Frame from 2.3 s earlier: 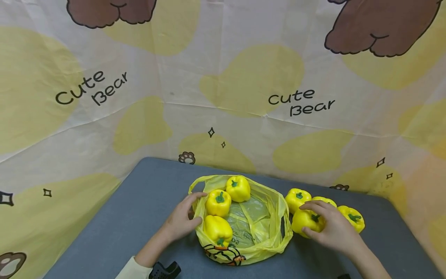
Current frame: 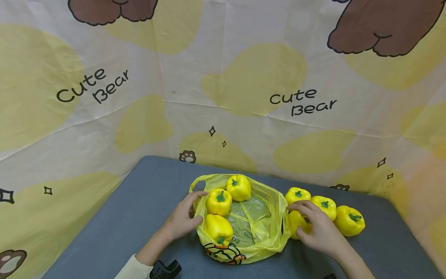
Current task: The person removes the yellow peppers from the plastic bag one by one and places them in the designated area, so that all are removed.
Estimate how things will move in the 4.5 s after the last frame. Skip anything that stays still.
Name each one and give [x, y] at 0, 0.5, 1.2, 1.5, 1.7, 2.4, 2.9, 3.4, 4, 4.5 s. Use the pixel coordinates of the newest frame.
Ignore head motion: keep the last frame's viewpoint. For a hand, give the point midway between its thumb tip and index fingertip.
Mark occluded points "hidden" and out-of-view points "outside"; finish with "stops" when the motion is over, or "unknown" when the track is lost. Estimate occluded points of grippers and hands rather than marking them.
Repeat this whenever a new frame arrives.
yellow bell pepper: [300, 224] [297, 224] [300, 224] [302, 224] [302, 224] [348, 265] stops
right hand: [291, 219] [291, 218] [294, 217] [292, 216] [289, 217] [260, 213] [232, 218] [217, 221] [211, 225] [211, 227]

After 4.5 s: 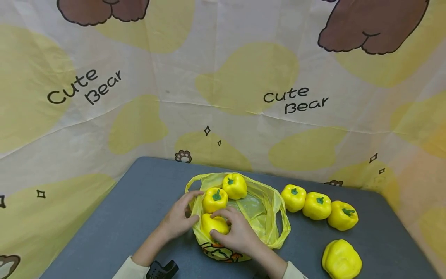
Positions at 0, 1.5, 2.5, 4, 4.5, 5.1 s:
yellow bell pepper: [214, 226] [261, 214] [301, 218] [291, 220] [293, 220] [304, 233]
right hand: [207, 226] [256, 211] [294, 213] [285, 218] [287, 217] [288, 216]

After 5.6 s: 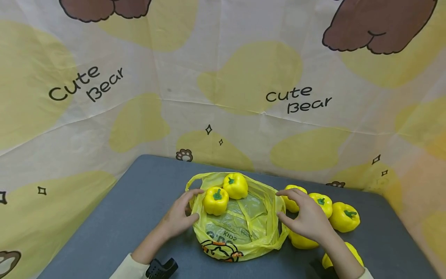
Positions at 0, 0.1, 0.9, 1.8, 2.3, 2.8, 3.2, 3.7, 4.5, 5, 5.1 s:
yellow bell pepper: [216, 201] [216, 201] [216, 201] [215, 201] [215, 201] [215, 202] [218, 200] [229, 196] [260, 191] [287, 199] [290, 202]
right hand: [275, 205] [270, 202] [222, 196] [210, 198] [209, 199] [210, 201] [212, 201] [223, 197] [255, 192] [283, 201] [287, 206]

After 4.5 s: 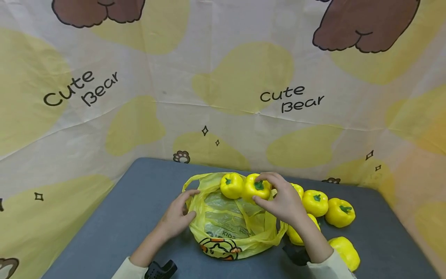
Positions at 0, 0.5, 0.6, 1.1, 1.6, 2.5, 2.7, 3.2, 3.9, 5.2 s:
yellow bell pepper: [256, 189] [283, 196] [286, 200] [301, 232] [302, 249] [293, 244] stops
right hand: [252, 191] [280, 198] [283, 203] [298, 234] [298, 251] [286, 249] [286, 248] [288, 242] [278, 203] [231, 182]

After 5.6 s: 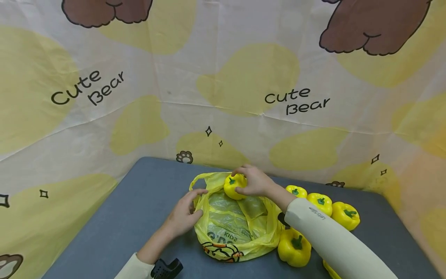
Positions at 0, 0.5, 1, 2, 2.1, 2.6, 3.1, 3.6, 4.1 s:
yellow bell pepper: [235, 187] [235, 187] [236, 186] [254, 211] [258, 218] [268, 253] [264, 259] [262, 258] [265, 261]
right hand: [230, 183] [229, 185] [231, 185] [253, 212] [257, 220] [268, 254] [261, 261] stops

